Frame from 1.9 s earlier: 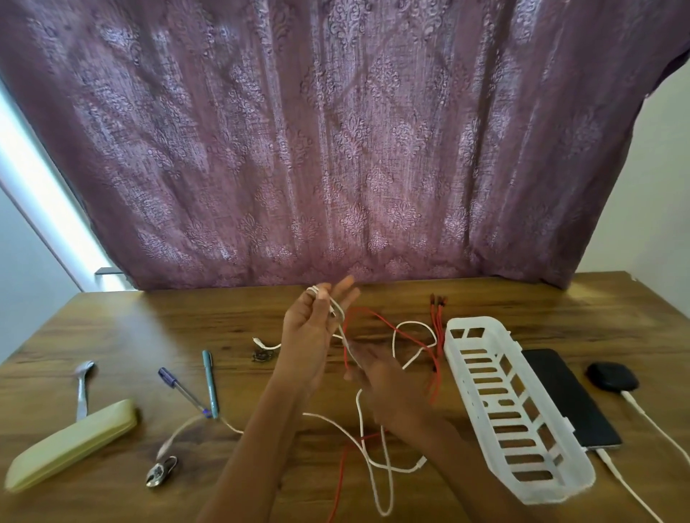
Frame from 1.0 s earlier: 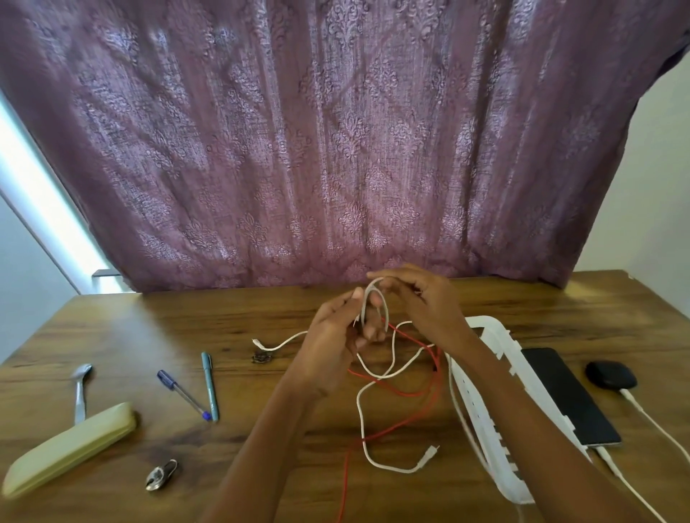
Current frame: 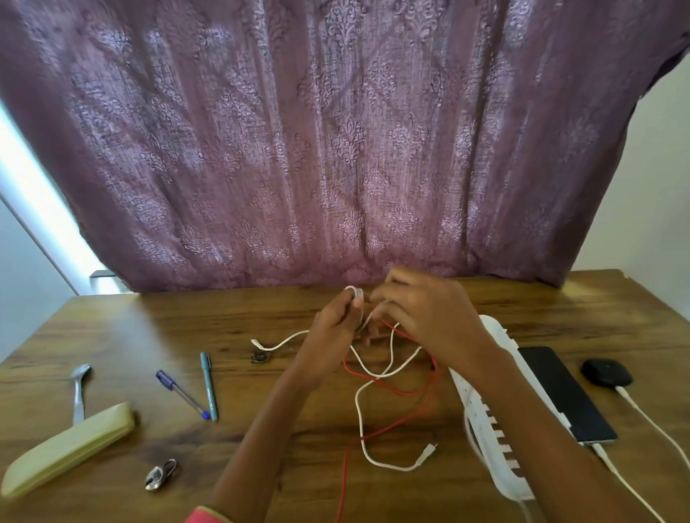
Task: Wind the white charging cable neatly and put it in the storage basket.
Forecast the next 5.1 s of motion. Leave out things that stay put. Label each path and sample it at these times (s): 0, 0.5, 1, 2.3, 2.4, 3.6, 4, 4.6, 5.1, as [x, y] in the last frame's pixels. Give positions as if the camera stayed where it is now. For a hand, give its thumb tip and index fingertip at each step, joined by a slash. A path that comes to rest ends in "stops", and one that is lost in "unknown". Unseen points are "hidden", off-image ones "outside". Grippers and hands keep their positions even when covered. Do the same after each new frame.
white charging cable: [360, 307] [371, 291] [331, 288] [378, 322] [379, 321] [373, 325] [375, 326] [372, 327] [363, 321]
left hand: [361, 296]/[373, 312] [354, 267]/[382, 286] [316, 259]/[336, 265] [365, 298]/[367, 316] [363, 297]/[368, 312] [359, 298]/[373, 310] [359, 299]/[373, 311] [357, 307]/[371, 310] [342, 300]/[358, 314]
right hand: [371, 312]/[375, 311] [386, 265]/[365, 260] [352, 330]/[347, 318] [372, 285]/[369, 299] [372, 285]/[369, 299] [384, 321]/[390, 291] [381, 326]/[382, 309] [391, 311]/[389, 310] [394, 318]/[400, 290]

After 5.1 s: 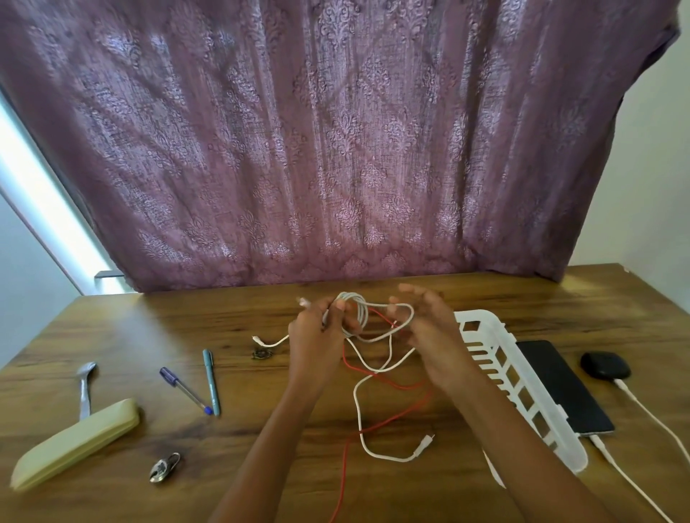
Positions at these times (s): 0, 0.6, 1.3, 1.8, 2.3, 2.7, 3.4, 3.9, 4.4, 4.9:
white charging cable: [360, 315] [343, 310] [326, 308] [346, 309] [349, 316] [355, 314] [365, 328] [371, 313] [372, 308] [375, 308]
left hand: [338, 295]/[354, 308] [324, 296]/[340, 304] [303, 294]/[320, 303] [324, 294]/[334, 301] [328, 306]/[342, 306] [337, 302]/[358, 302] [364, 306]/[374, 300] [360, 290]/[368, 287] [361, 285]/[370, 280] [364, 291]/[366, 286]
right hand: [390, 312]/[396, 285] [381, 330]/[373, 333] [405, 326]/[409, 340] [347, 316]/[363, 310] [387, 305]/[370, 296] [372, 308]/[360, 305] [377, 307]/[377, 304] [382, 282]/[378, 280] [370, 299]/[369, 288] [379, 301]/[385, 288]

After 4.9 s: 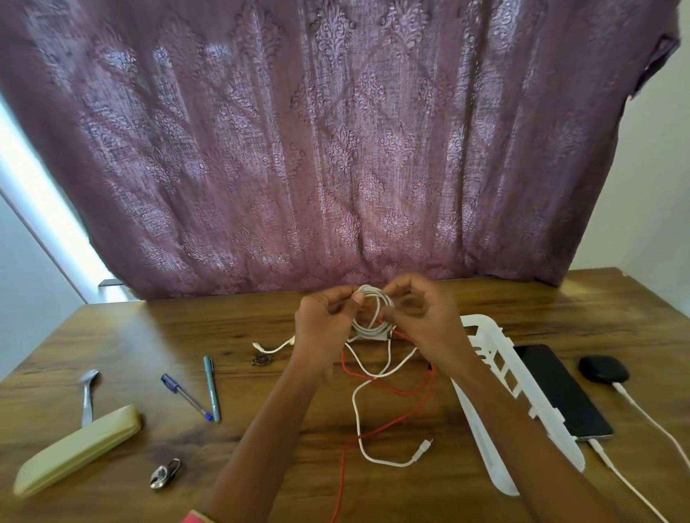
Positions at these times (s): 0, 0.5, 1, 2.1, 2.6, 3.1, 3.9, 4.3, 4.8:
white charging cable: [372, 313] [368, 309] [366, 307] [357, 310] [363, 329] [363, 314] [376, 317] [367, 311] [371, 314]
left hand: [361, 296]/[363, 292] [357, 294]/[364, 286] [347, 294]/[352, 276] [340, 303]/[347, 293] [357, 312]/[376, 295] [353, 295]/[359, 283] [363, 307]/[374, 306] [360, 305]/[370, 302] [360, 301]/[373, 295]
right hand: [376, 305]/[381, 292] [376, 305]/[374, 295] [382, 289]/[372, 306] [378, 301]/[364, 302] [373, 306]/[371, 305] [382, 307]/[372, 299] [375, 323]/[386, 286] [383, 316]/[376, 297] [418, 281]/[405, 290]

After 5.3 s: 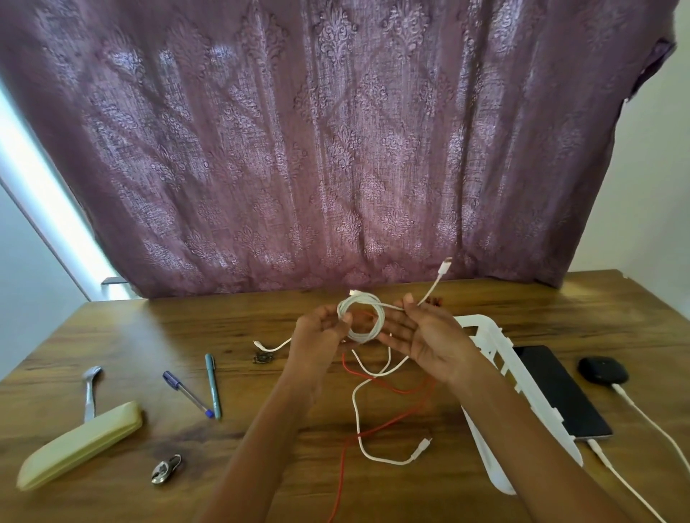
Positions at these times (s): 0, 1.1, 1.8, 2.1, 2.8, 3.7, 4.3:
white charging cable: [361, 317] [376, 335] [373, 328] [371, 330] [365, 318] [358, 316] [370, 328]
left hand: [353, 319]/[348, 299] [370, 319]/[382, 319] [366, 315]/[379, 316] [365, 320]/[377, 320] [353, 314]/[359, 310] [351, 319]/[361, 312] [360, 317]/[371, 310]
right hand: [400, 296]/[389, 306] [396, 305]/[433, 298] [377, 313]/[381, 306] [379, 313]/[372, 310] [374, 316]/[382, 304] [379, 306]/[377, 300] [379, 310]/[378, 299]

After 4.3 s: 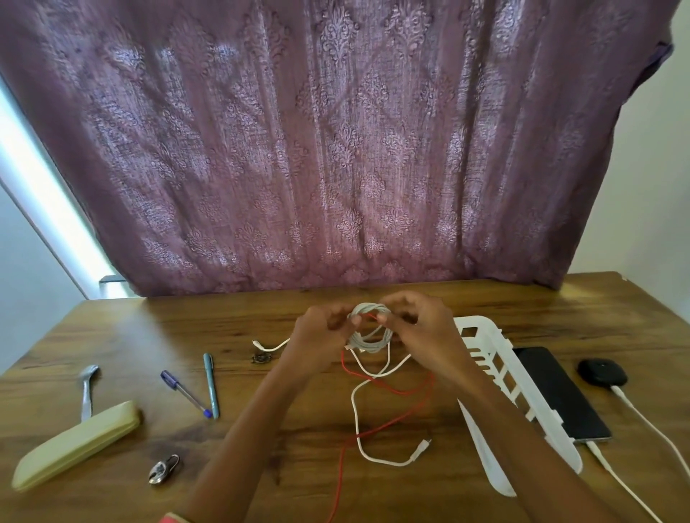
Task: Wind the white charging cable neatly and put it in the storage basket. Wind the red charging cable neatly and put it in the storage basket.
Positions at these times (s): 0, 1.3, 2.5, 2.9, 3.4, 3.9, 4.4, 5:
white charging cable: [370, 328] [367, 316] [432, 332] [521, 401] [514, 453] [513, 465] [518, 457] [518, 457]
left hand: [360, 317]/[371, 310] [353, 312]/[362, 307] [413, 337]/[418, 330] [507, 378]/[504, 377] [512, 417]/[510, 402] [520, 422]/[518, 405] [467, 394]/[471, 388] [278, 463]/[286, 456]
right hand: [379, 311]/[378, 299] [383, 316]/[374, 317] [455, 343]/[453, 335] [561, 409]/[558, 408] [567, 424]/[565, 420] [560, 428]/[558, 425] [541, 389]/[550, 376] [350, 475]/[319, 472]

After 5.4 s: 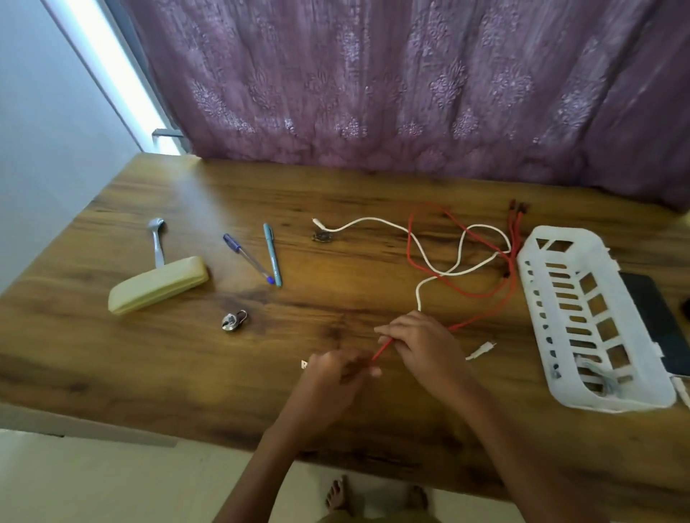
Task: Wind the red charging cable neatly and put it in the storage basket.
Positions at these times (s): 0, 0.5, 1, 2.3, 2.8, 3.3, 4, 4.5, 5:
red charging cable: [469, 298] [451, 286] [487, 230] [459, 253] [497, 211] [447, 228] [475, 245] [485, 230] [424, 217]
left hand: [379, 368]/[379, 363] [334, 276]/[346, 280] [376, 235]/[380, 250] [430, 185]/[439, 174] [494, 187]/[534, 202] [449, 156]/[481, 151] [463, 231]/[483, 232] [501, 176]/[542, 194] [445, 177]/[455, 156]
right hand: [387, 334]/[371, 325] [482, 291]/[475, 285] [590, 211]/[574, 213] [500, 245]/[483, 242] [554, 144]/[544, 144] [468, 254]/[459, 219] [534, 209]/[530, 206] [541, 180]/[526, 171] [470, 298]/[445, 272]

